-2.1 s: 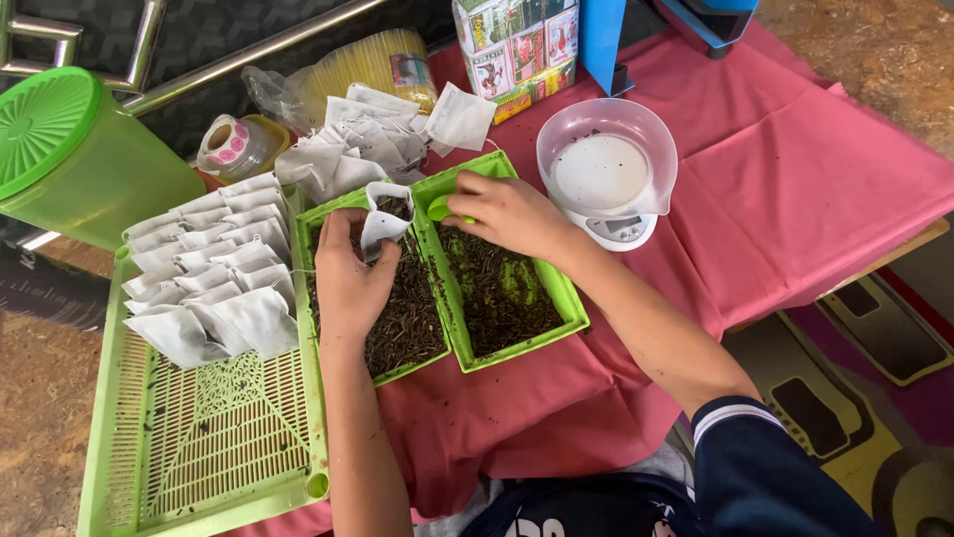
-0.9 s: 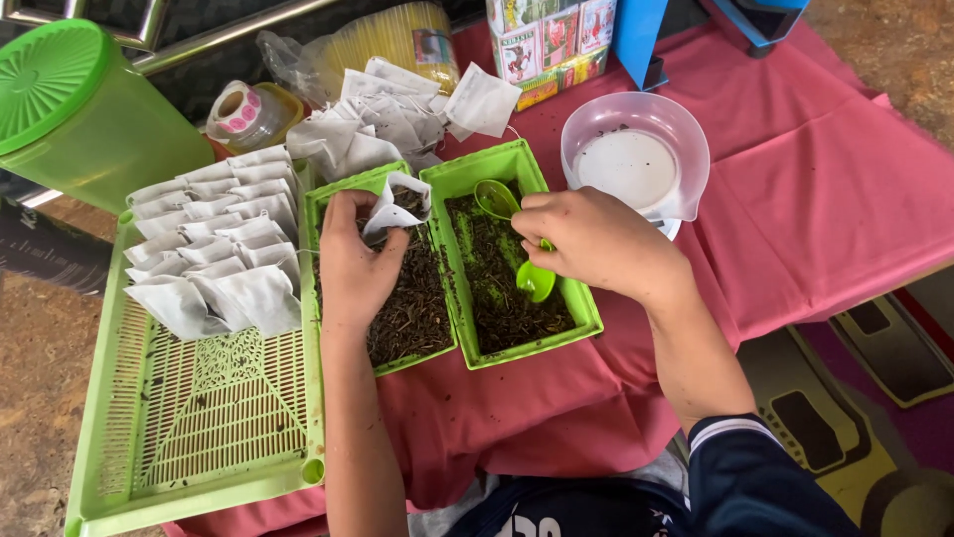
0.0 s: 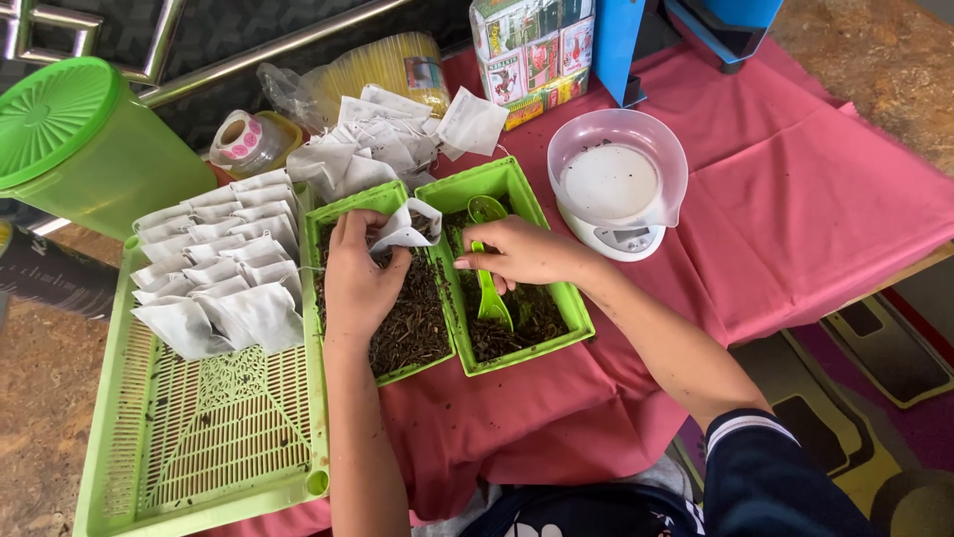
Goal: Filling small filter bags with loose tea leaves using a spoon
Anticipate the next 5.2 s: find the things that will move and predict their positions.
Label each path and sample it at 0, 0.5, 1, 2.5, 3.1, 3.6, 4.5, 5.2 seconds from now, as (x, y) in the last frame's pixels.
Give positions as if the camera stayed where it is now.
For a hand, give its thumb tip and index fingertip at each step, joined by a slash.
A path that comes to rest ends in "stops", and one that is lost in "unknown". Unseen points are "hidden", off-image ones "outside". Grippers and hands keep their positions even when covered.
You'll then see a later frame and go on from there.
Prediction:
white filter bag: (408, 227) (424, 239) (437, 228) (406, 224) (385, 213) (350, 206) (340, 208) (334, 214)
green plastic spoon: (489, 294) (512, 213) (496, 181) (463, 263) (496, 278) (472, 282) stops
green plastic spoon: (489, 210) (489, 210) (489, 210) (489, 210) (487, 216) (487, 219) (479, 222) (440, 217)
left hand: (393, 244)/(381, 225) (398, 254)/(396, 228) (418, 245)/(423, 220) (407, 249)/(407, 227) (385, 238)/(381, 210) (357, 231)/(340, 206) (343, 237)/(331, 211) (332, 239)/(321, 224)
right hand: (466, 263)/(470, 268) (515, 166)/(514, 180) (522, 143)/(519, 160) (477, 260)/(457, 258) (482, 251)/(471, 219) (497, 237)/(503, 220) (514, 243)/(512, 217) (475, 205)/(485, 204)

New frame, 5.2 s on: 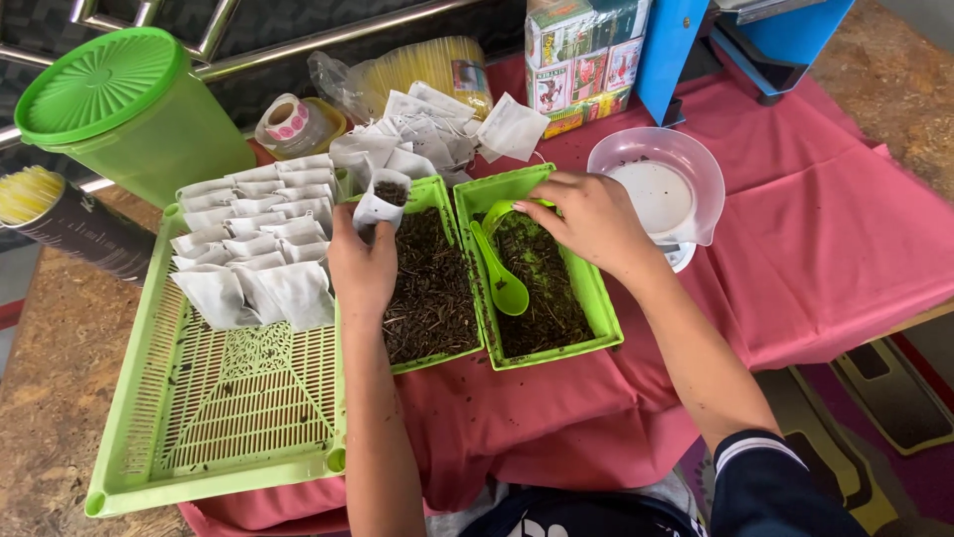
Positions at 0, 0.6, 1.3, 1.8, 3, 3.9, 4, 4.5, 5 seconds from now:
white filter bag: (382, 201) (361, 198) (357, 197) (356, 196) (373, 199) (487, 223) (498, 226) stops
green plastic spoon: (504, 210) (426, 223) (413, 236) (410, 275) (427, 248) (531, 193) (531, 180) (530, 168) (534, 159)
left hand: (377, 225)/(368, 210) (351, 222)/(341, 199) (348, 220)/(339, 198) (347, 219)/(340, 199) (365, 222)/(362, 203) (475, 245)/(475, 220) (483, 249)/(480, 227) (484, 243)/(485, 226) (481, 240)/(480, 226)
right hand: (523, 206)/(531, 206) (429, 227)/(439, 218) (421, 226)/(414, 223) (420, 260)/(420, 263) (446, 239)/(435, 230) (549, 195)/(542, 187) (557, 188)/(547, 179) (561, 172)/(547, 156) (566, 172)/(556, 143)

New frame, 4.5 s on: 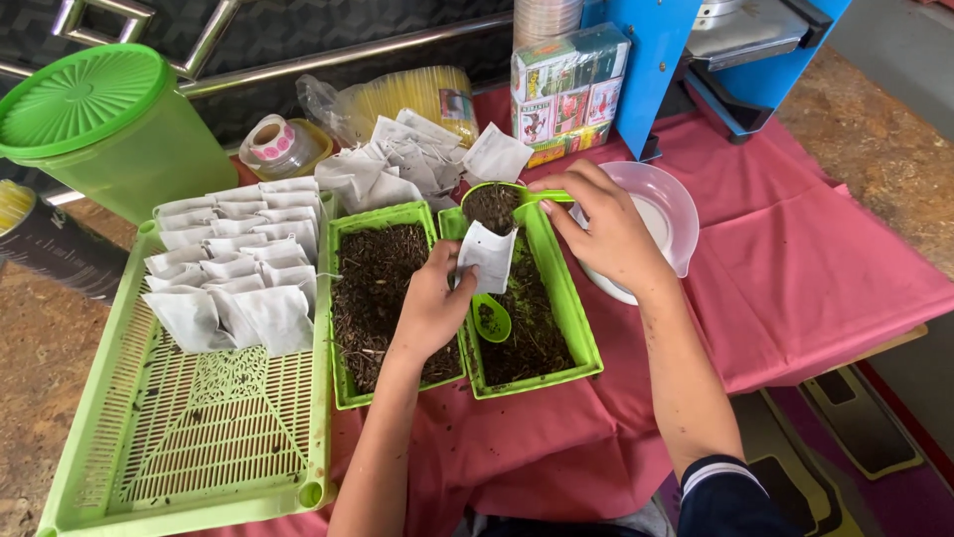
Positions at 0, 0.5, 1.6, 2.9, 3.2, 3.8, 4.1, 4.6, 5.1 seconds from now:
green plastic spoon: (514, 198) (519, 190) (458, 217) (422, 248) (463, 215) (502, 185) (512, 195) (525, 162) (524, 214)
left hand: (468, 269)/(470, 252) (465, 265)/(464, 251) (480, 278)/(482, 254) (479, 284)/(480, 264) (481, 283)/(483, 263) (472, 274)/(471, 254) stops
right hand: (544, 203)/(531, 187) (549, 202)/(540, 175) (502, 223)/(474, 208) (451, 221)/(437, 226) (493, 191)/(482, 197) (546, 179)/(525, 169) (555, 207)/(536, 189) (575, 180)/(555, 156) (521, 236)/(517, 203)

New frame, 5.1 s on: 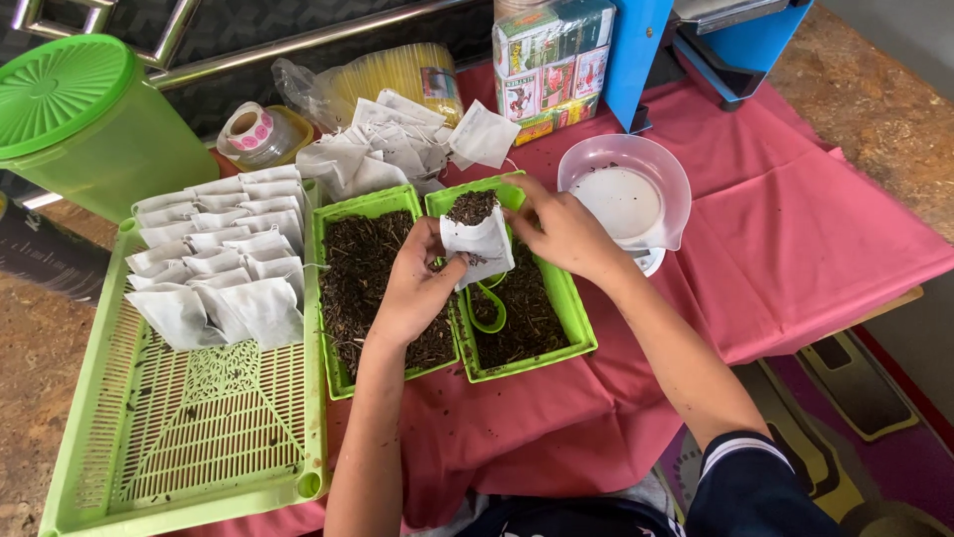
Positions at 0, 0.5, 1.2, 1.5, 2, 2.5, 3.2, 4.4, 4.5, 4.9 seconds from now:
green plastic spoon: (510, 194) hidden hidden hidden hidden hidden (457, 220) stops
left hand: (458, 257)/(458, 239) (461, 255)/(461, 236) (467, 240)/(462, 228) (459, 233)/(458, 232) (450, 232)/(448, 236) (462, 238)/(459, 235) (456, 238)/(453, 233) (450, 233)/(444, 233) (451, 235)/(445, 235) (462, 239)/(459, 237)
right hand: (508, 217)/(502, 183) (493, 239)/(483, 219) (497, 242)/(492, 225) (500, 243)/(495, 222) (513, 226)/(508, 218) (505, 221)/(503, 219) (516, 218)/(516, 214) (506, 231)/(503, 222) (506, 235)/(504, 223) (509, 224)/(506, 221)

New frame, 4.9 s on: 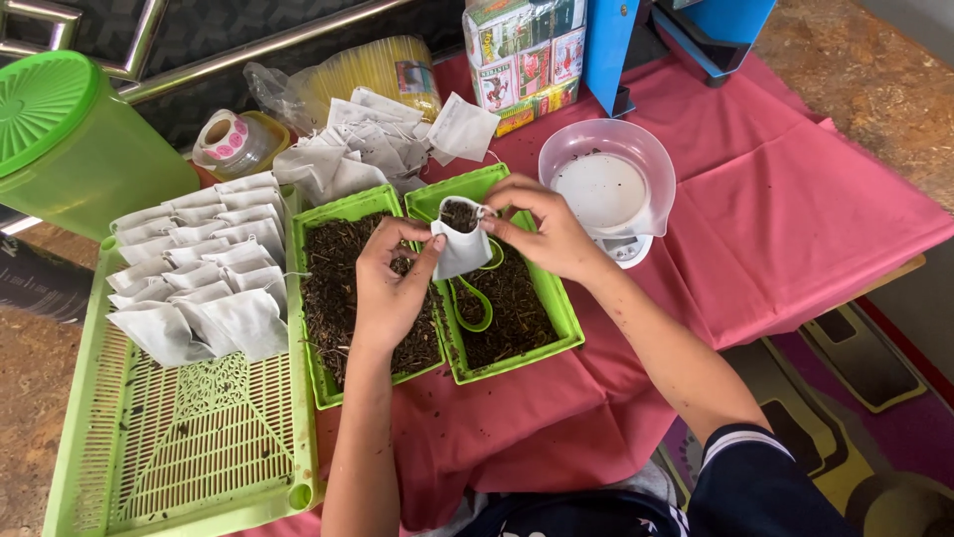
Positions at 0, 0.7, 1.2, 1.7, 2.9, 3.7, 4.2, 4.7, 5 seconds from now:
white filter bag: (461, 240) (459, 238) (463, 239) (458, 242) (470, 269) (479, 266) (489, 259) (496, 264) (499, 267)
left hand: (436, 239)/(433, 237) (425, 239)/(427, 235) (436, 242)/(435, 239) (429, 239)/(431, 234) (447, 243)/(448, 241) (429, 227)/(443, 247) (462, 252)/(470, 239) (469, 257)/(471, 258) (472, 263)/(471, 257)
right hand: (484, 220)/(480, 217) (492, 214)/(486, 212) (492, 216)/(488, 213) (489, 222)/(484, 219) (478, 254)/(470, 234) (492, 239)/(485, 233) (500, 234)/(494, 228) (506, 236)/(502, 231) (506, 241)/(501, 236)

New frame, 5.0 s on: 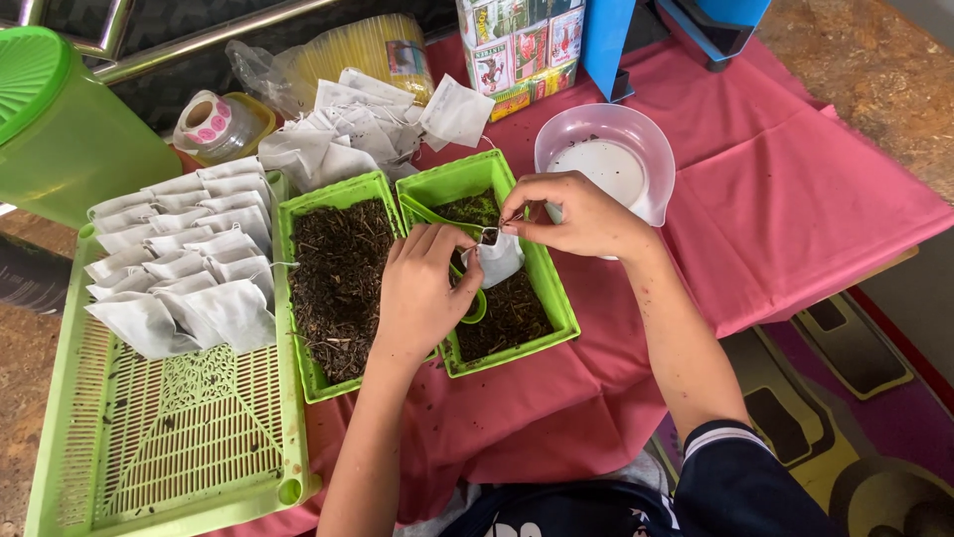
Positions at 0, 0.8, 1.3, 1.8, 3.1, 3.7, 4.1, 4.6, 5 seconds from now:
white filter bag: (499, 257) (498, 260) (499, 263) (498, 262) (500, 268) (486, 248) (481, 251) (474, 254) (478, 246)
left hand: (472, 253)/(470, 247) (477, 247)/(478, 250) (478, 248)/(476, 249) (476, 247)/(474, 247) (484, 250)/(481, 254) (467, 238)/(463, 239) (464, 234)/(461, 237) stops
right hand: (507, 231)/(502, 224) (503, 257)/(489, 230) (499, 242)/(497, 238) (504, 237)/(498, 233) (507, 248)/(505, 240) (498, 229)/(479, 207) (493, 230)/(476, 215) (488, 232)/(478, 231) (494, 225)/(475, 205)

